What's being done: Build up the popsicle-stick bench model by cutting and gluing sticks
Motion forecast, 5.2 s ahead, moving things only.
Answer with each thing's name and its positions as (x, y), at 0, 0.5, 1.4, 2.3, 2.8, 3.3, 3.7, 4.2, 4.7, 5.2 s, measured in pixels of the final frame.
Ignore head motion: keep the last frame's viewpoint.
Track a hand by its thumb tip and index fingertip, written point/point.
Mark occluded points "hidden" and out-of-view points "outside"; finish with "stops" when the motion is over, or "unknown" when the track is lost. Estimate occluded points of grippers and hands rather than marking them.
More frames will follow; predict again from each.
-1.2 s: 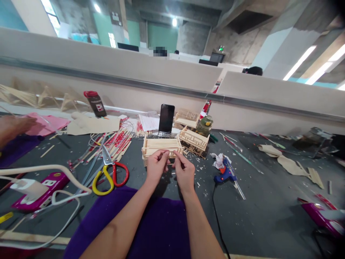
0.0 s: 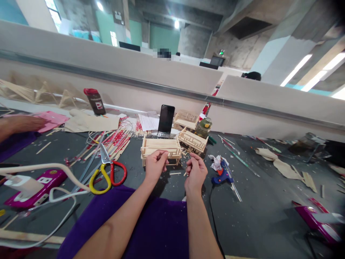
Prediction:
short wooden stick: hidden hidden (168, 158) (169, 159) (173, 161) (170, 166) hidden hidden hidden hidden
short wooden stick: (175, 173) (174, 174) (172, 160) (173, 159) (175, 161) (172, 167) hidden hidden hidden hidden
left hand: (169, 152)/(168, 154) (169, 152)/(169, 154) (169, 152)/(169, 153) (169, 156)/(169, 157) (173, 161)/(172, 163) (173, 162)/(173, 161) (170, 172)/(174, 174) (132, 157)/(132, 155) (131, 161)/(129, 156) (136, 163)/(139, 157)
right hand: (193, 157)/(191, 155) (180, 174)/(177, 173) (175, 160)/(177, 160) (175, 159)/(177, 158) (177, 159)/(178, 159) (171, 168)/(172, 169) (169, 182)/(166, 181) (184, 159)/(184, 161) (188, 157)/(184, 159) (181, 162)/(182, 155)

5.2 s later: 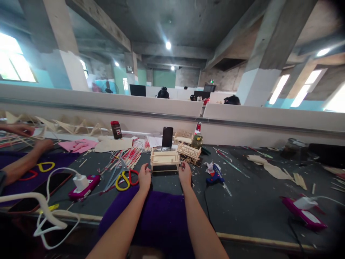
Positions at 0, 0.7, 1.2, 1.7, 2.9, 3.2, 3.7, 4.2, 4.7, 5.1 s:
short wooden stick: hidden hidden (164, 164) (162, 167) (163, 169) (162, 168) (164, 168) (160, 176) (156, 176) (158, 170)
left hand: (147, 169)/(149, 165) (148, 168)/(148, 165) (157, 169)/(159, 167) (154, 169)/(154, 167) (152, 163)/(151, 157) (152, 164)/(151, 159) (154, 164)/(152, 165) stops
right hand: (181, 167)/(181, 162) (180, 166)/(179, 163) (167, 167)/(166, 166) (164, 167)/(164, 169) (165, 165)/(167, 167) (164, 165)/(167, 169) (166, 165)/(168, 167) (159, 171)/(162, 173) (156, 180)/(155, 176) (160, 178)/(158, 179)

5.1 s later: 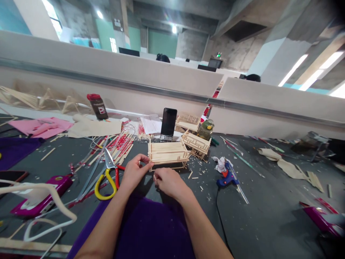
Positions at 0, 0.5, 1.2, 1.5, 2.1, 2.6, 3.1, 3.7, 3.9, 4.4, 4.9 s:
short wooden stick: hidden (153, 164) hidden hidden (160, 165) (165, 180) (168, 181) hidden hidden hidden hidden
short wooden stick: (156, 172) (159, 164) (157, 163) (156, 162) (162, 166) (174, 178) (170, 181) hidden hidden hidden hidden
left hand: (153, 163)/(149, 163) (154, 162)/(148, 162) (152, 162)/(148, 158) (152, 163)/(150, 154) (159, 167)/(159, 165) (169, 166)/(174, 176) (170, 183)/(172, 183) (170, 185)/(174, 186) (171, 190)/(174, 190) (174, 188)/(175, 188) (172, 185)/(174, 187)
right hand: (159, 181)/(156, 184) (159, 167)/(157, 168) (163, 161)/(161, 161) (161, 161)/(158, 161) (161, 168)/(158, 169) (179, 182)/(177, 187) (169, 191)/(172, 195) (210, 165)/(208, 168) (214, 164)/(212, 167) (196, 161)/(194, 158) (194, 157)/(191, 155)

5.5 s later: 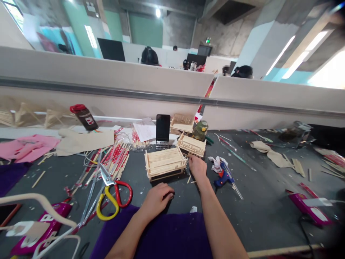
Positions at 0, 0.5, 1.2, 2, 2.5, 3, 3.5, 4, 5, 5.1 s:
thin wooden stick: (189, 157) (177, 175) (177, 174) (179, 174) (178, 174) (177, 174) (181, 172) (196, 180) hidden hidden
left hand: (173, 193)/(175, 195) (173, 184)/(176, 181) (174, 171)/(172, 171) (176, 167)/(174, 165) (177, 166)/(175, 164) (176, 166)/(174, 166) (176, 166)/(174, 166) (180, 182)/(181, 182) (181, 182)/(182, 180) (183, 182)/(182, 179)
right hand: (191, 159)/(190, 160) (183, 173)/(182, 176) (184, 174)/(180, 172) (183, 174)/(179, 173) (182, 174)/(178, 173) (183, 175)/(178, 174) (191, 171)/(187, 170) (202, 178)/(199, 179) (193, 179)/(191, 179) (190, 179)/(189, 179)

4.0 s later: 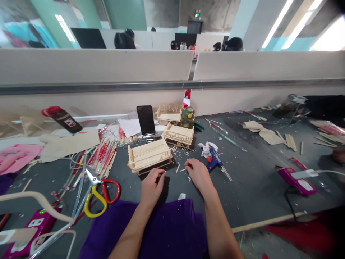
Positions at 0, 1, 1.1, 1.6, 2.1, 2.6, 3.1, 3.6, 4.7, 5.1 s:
short wooden stick: (178, 168) (177, 170) (176, 173) (167, 175) (169, 173) (163, 169) (163, 166) (163, 165) stops
left hand: (164, 174)/(166, 174) (166, 174)/(167, 172) (167, 173)/(168, 171) (167, 175)/(167, 171) (169, 174)/(168, 169) (162, 174)/(166, 169) (157, 160)/(158, 160) stops
right hand: (189, 166)/(185, 168) (179, 169)/(177, 169) (175, 169)/(175, 169) (165, 171)/(167, 172) (169, 168)/(170, 170) (165, 168)/(164, 170) (170, 165)/(168, 166) (171, 164)/(168, 166) (170, 165)/(167, 167) (170, 165)/(171, 156)

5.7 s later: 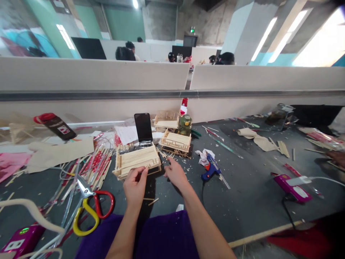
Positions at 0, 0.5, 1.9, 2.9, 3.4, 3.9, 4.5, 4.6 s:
right hand: (165, 169)/(163, 159) (167, 156)/(166, 152) unknown

